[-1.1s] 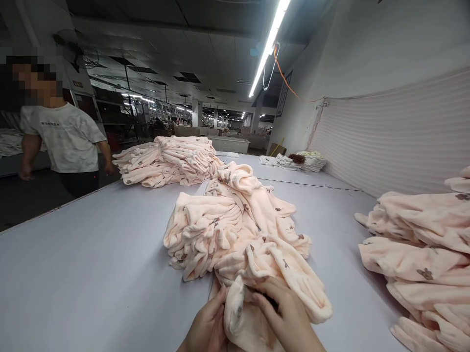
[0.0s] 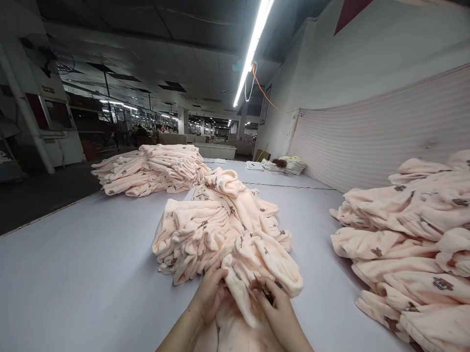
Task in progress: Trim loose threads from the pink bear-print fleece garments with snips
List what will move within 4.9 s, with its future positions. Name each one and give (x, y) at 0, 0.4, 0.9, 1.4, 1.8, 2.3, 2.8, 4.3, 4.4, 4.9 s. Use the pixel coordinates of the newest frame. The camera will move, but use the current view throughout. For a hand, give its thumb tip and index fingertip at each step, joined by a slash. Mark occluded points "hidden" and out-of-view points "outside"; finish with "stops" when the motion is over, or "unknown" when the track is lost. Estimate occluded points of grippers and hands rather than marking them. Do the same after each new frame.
black thread snips: (265, 290) (248, 298) (251, 301) (255, 299) (252, 283) (253, 336) (252, 316) (225, 327) (223, 321) (227, 331)
pink bear-print fleece garment: (248, 288) (249, 288) (249, 287) (250, 280) (248, 271) (239, 298) (234, 303) (225, 298) (225, 296) (226, 301)
left hand: (233, 271)/(235, 261) (232, 274)/(235, 268) (234, 280)/(237, 273) (231, 273)/(235, 267) (231, 262)/(235, 257) (225, 266)/(230, 260) (225, 318)/(230, 313) (198, 304)/(207, 309) (199, 303)/(210, 309) (207, 303)/(219, 307)
right hand: (255, 284)/(252, 288) (245, 300)/(241, 287) (245, 300)/(240, 292) (245, 293)/(241, 289) (243, 275)/(240, 272) (245, 337)/(243, 339) (242, 316)/(239, 313) (221, 332)/(219, 314) (223, 324)/(221, 315) (224, 328)/(223, 320)

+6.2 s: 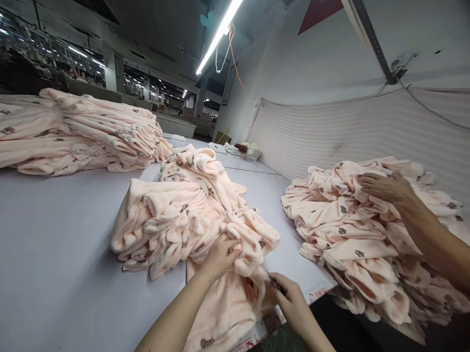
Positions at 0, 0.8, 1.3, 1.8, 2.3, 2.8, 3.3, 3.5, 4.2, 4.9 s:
black thread snips: (277, 285) (247, 282) (253, 274) (256, 245) (250, 251) (243, 253) (246, 255) (234, 274) (243, 266) (231, 317)
pink bear-print fleece garment: (236, 279) (224, 261) (227, 254) (233, 238) (229, 239) (222, 243) (222, 246) (225, 248) (226, 248) (234, 262)
left hand: (240, 250)/(242, 242) (225, 259)/(224, 251) (229, 261)/(220, 239) (232, 234)/(236, 232) (232, 235)/(237, 236) (221, 242)/(226, 239) (215, 242)/(222, 236) (220, 244)/(224, 243) (229, 243)/(232, 239) (235, 249)/(238, 242)
right hand: (266, 286)/(263, 286) (252, 286)/(245, 281) (245, 278)/(243, 266) (252, 245)/(249, 244) (246, 251)/(241, 241) (236, 251)/(230, 245) (239, 255)/(234, 247) (230, 274)/(227, 261) (238, 267)/(233, 260) (227, 327)/(221, 304)

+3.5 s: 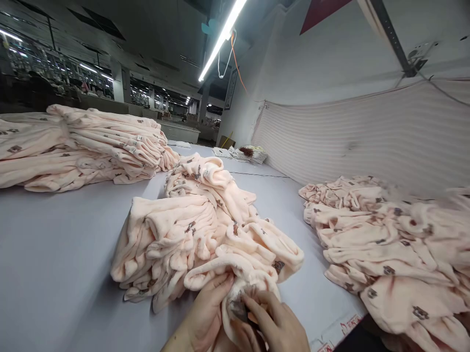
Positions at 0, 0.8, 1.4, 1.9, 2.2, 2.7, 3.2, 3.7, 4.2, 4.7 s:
black thread snips: (256, 315) (265, 303) outside (262, 324) (275, 321) (254, 335) (249, 288) (255, 305) (251, 319) (264, 312)
pink bear-print fleece garment: (242, 280) (244, 279) (254, 297) (248, 305) (250, 305) (248, 305) (245, 293) (246, 290) (249, 289) (251, 290)
left hand: (237, 276)/(241, 272) (248, 276)/(250, 268) (254, 279)/(256, 269) (231, 348)/(227, 345) (238, 351)/(235, 346) (232, 349)/(227, 345) (226, 315)/(239, 309) (221, 301)/(239, 286) (219, 299)/(243, 287) (221, 293)/(245, 283)
right hand: (251, 316)/(246, 296) (260, 304)/(253, 294) outside (255, 328)/(257, 334) (277, 325)/(266, 324) (258, 348)/(246, 331) (255, 291)/(250, 290) (249, 305)/(240, 298) (253, 323)/(243, 313) (255, 315)/(246, 313)

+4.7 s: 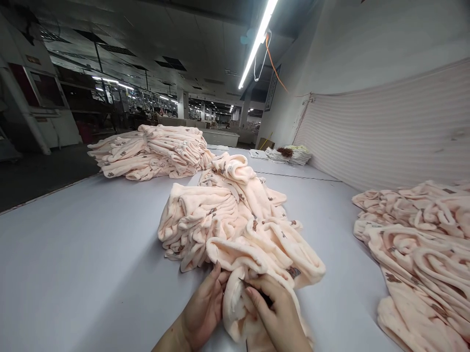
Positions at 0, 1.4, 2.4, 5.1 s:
black thread snips: (259, 294) (261, 293) (274, 244) hidden
pink bear-print fleece garment: (250, 271) (261, 276) (270, 291) hidden
left hand: (221, 263)/(245, 263) (229, 260)/(239, 257) (241, 263)/(240, 253) unknown
right hand: (249, 293)/(243, 289) (255, 296)/(250, 285) (266, 244)/(260, 237) unknown

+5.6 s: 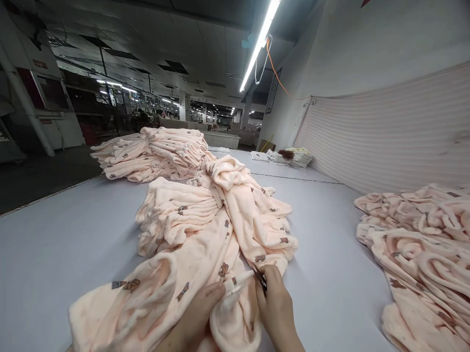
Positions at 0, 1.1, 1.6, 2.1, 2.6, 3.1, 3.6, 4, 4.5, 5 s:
black thread snips: (259, 276) (254, 297) (266, 295) (284, 292) (279, 294) (254, 309) (251, 338) (253, 330) (250, 338) (273, 307)
pink bear-print fleece garment: (176, 291) (171, 291) (171, 293) (139, 287) (114, 282) stops
pink bear-print fleece garment with elastic cuffs: (252, 217) (252, 217) (252, 217) (252, 217) (230, 252) (227, 244) (228, 250) (227, 249) (226, 250) (222, 249)
left hand: (230, 287)/(240, 294) (224, 285)/(237, 285) (226, 283)/(239, 295) unknown
right hand: (259, 281)/(257, 281) (244, 293)/(238, 292) (252, 300)/(256, 296) (278, 295)/(272, 284) (269, 289)/(265, 294) (250, 310)/(246, 302) (241, 337)/(235, 321) (241, 329)/(235, 319) (235, 334)/(231, 316) (267, 308)/(262, 304)

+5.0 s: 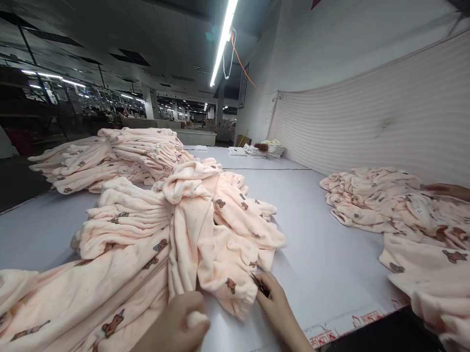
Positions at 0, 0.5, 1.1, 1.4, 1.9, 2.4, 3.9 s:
black thread snips: (261, 285) (246, 278) (233, 298) (236, 285) (233, 285) (236, 298) (261, 257)
left hand: (206, 320)/(203, 321) (225, 293)/(234, 296) (213, 288)/(216, 298) (223, 315)/(222, 286) (211, 296)/(225, 291) (208, 286)/(223, 288) unknown
right hand: (256, 287)/(251, 285) (242, 277)/(244, 280) (235, 304)/(229, 287) (227, 280)/(230, 283) (231, 286)/(230, 283) (228, 299)/(222, 294) (257, 258)/(255, 262)

